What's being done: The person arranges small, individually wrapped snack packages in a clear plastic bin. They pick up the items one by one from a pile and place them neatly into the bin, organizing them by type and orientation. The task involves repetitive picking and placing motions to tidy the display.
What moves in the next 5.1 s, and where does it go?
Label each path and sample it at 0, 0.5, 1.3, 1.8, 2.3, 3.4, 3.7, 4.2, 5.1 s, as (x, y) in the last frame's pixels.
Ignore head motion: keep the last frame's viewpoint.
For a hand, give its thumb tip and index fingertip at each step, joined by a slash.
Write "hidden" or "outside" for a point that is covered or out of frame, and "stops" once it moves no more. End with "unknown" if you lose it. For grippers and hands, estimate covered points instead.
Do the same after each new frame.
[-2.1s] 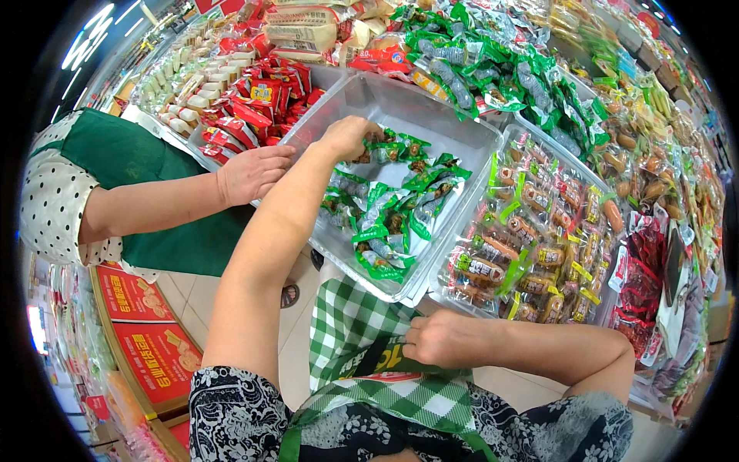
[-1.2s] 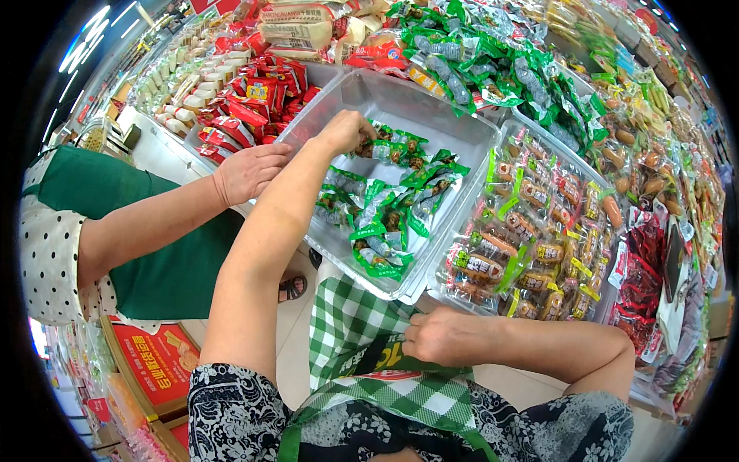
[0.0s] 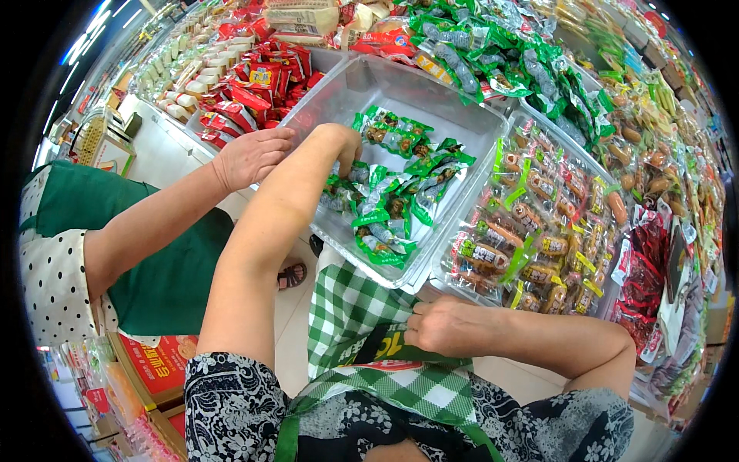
green snack packet: (352, 177) (376, 155) (378, 161) (395, 145) (393, 143) (382, 145) hidden hidden (375, 156)
green snack packet: (378, 198) (378, 198) (378, 198) (378, 198) (378, 198) (378, 198) (378, 198) (389, 176) (406, 118)
left hand: (339, 178)/(350, 163) (356, 145)/(364, 134) (363, 159)/(373, 148) (375, 145)/(378, 129) (353, 174)/(369, 151) (373, 138)/(362, 167) (370, 179)/(382, 175) (378, 168)/(381, 167) (388, 142)/(396, 125)

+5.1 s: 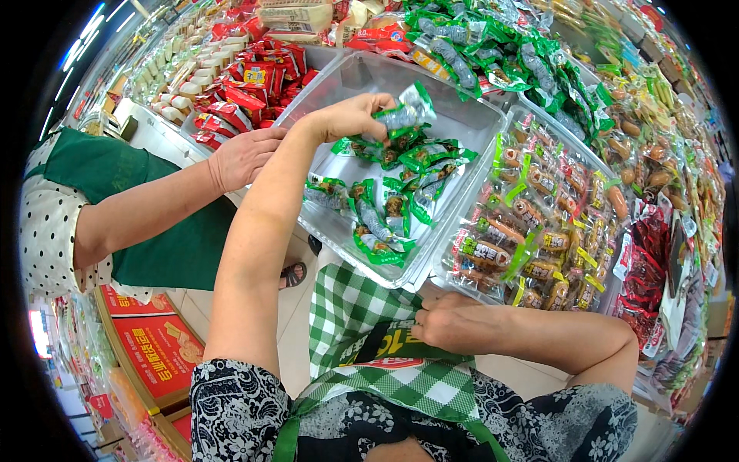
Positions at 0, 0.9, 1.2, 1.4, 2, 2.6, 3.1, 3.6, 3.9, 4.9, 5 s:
green snack packet: (327, 191) (327, 191) (327, 191) (335, 196) (341, 210) (337, 197) (364, 178) stops
green snack packet: hidden hidden hidden hidden hidden (336, 217) (336, 217) (336, 217) (336, 217) (352, 199) (357, 182)
left hand: (385, 139)/(394, 121) (365, 98)/(368, 81) (328, 183)/(346, 157) (324, 203)/(339, 183) (327, 207)/(338, 200) (334, 180)/(347, 165) (342, 176)/(357, 163) (341, 168)/(357, 151) (347, 160)/(352, 146) (323, 202)/(344, 181) (333, 195)/(344, 174)

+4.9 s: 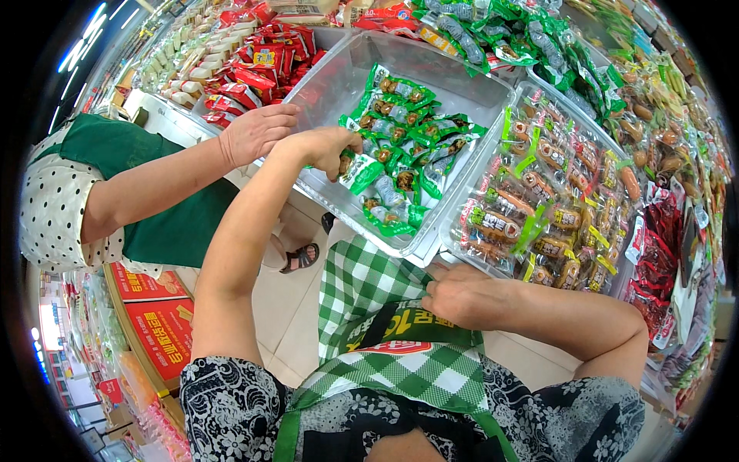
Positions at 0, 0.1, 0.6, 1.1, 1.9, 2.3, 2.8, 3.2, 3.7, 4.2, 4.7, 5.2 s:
green snack packet: (359, 170) (364, 153) (348, 148) (353, 168) (361, 161) (357, 161) (351, 162) stops
green snack packet: (387, 191) (387, 191) (387, 191) (387, 191) (387, 191) (392, 190) (388, 167) (353, 146) (331, 145) (331, 117) (333, 177) (339, 179)
left hand: (333, 179)/(354, 158) (342, 172)/(353, 151) (344, 131)/(329, 155) (350, 157)/(333, 161) (338, 153)/(356, 143) (372, 189)/(404, 179) (364, 185)/(390, 170) (348, 164)/(359, 131) (350, 155)/(350, 120) (351, 134)/(339, 92) (321, 122)/(297, 92) (319, 122)/(302, 94)
right hand: (446, 310)/(440, 305) (446, 310)/(440, 306) (446, 311)/(441, 307) (445, 311)/(439, 306) (448, 308)/(440, 305) (447, 309)/(440, 305) (447, 309)/(439, 304) (429, 323)/(418, 315) (405, 162)/(391, 120) (366, 148)/(369, 132) (337, 195)/(352, 187) (359, 199)/(363, 177)

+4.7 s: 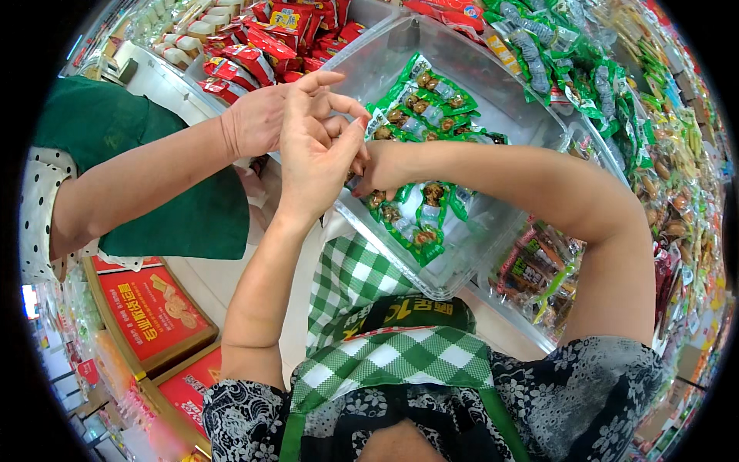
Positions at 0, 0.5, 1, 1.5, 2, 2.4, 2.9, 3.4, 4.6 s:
green snack packet: (358, 181) (364, 184) (390, 181) stops
green snack packet: (430, 214) (430, 214) (430, 214) (433, 210) (458, 217) (525, 302) (521, 276) (524, 265) (429, 105)
left hand: (362, 120)/(337, 76) (360, 119)/(341, 79) (369, 119)/(362, 90) (386, 221)/(419, 211) (415, 226)/(450, 206) (471, 261)/(513, 255) (477, 232)/(475, 207) (464, 203)/(473, 180) (394, 84)/(393, 84)
right hand: (352, 195)/(368, 187) (375, 202)/(380, 176) (413, 196)/(425, 186) (469, 372)/(468, 361) (471, 351)/(462, 341) (516, 303)/(486, 253) (514, 290)/(487, 252) (516, 278)/(492, 246) (489, 314)/(470, 284)

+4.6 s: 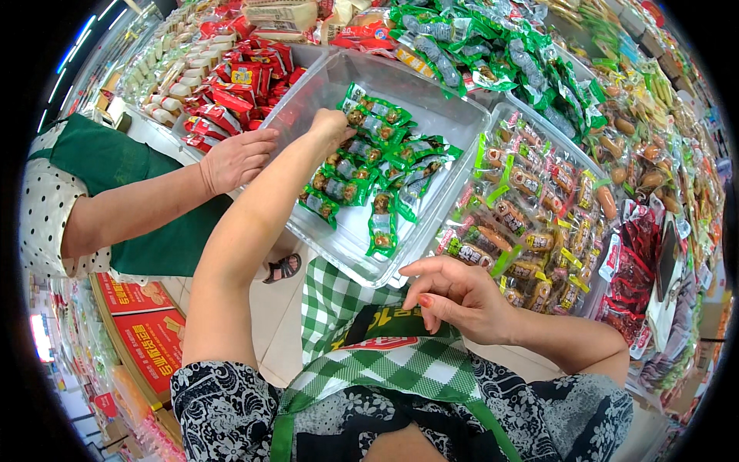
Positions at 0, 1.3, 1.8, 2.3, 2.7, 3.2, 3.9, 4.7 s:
green snack packet: (416, 149) (420, 149) (417, 146) (431, 169) (452, 261) (445, 274) (438, 276) (404, 237)
left hand: (345, 114)/(346, 114) (413, 164)/(414, 136) (408, 151)/(407, 131) (400, 190)/(412, 159) (428, 273)/(444, 232) (459, 269)/(465, 212) (425, 298)/(409, 149) (372, 181)/(380, 188)
right hand: (426, 297)/(404, 271) (421, 306)/(398, 283) (421, 308)/(398, 283) (442, 272)/(435, 226) (446, 266)/(438, 269) (430, 299)/(424, 288) (454, 274)/(434, 285) (465, 236)/(427, 262)

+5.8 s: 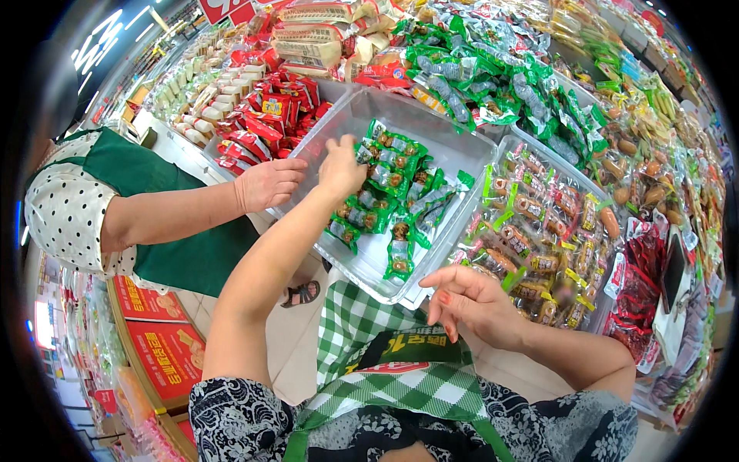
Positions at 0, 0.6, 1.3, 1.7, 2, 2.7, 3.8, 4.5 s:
green snack packet: (423, 182) (423, 182) (439, 181) (427, 165) (423, 213) (412, 222) (409, 315) (381, 299)
left hand: (361, 166)/(351, 142) (393, 195)/(400, 183) (424, 193)/(418, 179) (410, 175)/(408, 159) (398, 207)/(393, 197) (411, 226)/(410, 202) (438, 264)/(422, 236) (387, 246)/(377, 235)
right hand: (441, 295)/(421, 285) (437, 299)/(419, 288) (434, 302)/(416, 293) (435, 301)/(416, 288) (435, 300)/(416, 287) (447, 292)/(434, 278) (452, 279)/(446, 262) (442, 290)/(441, 267)

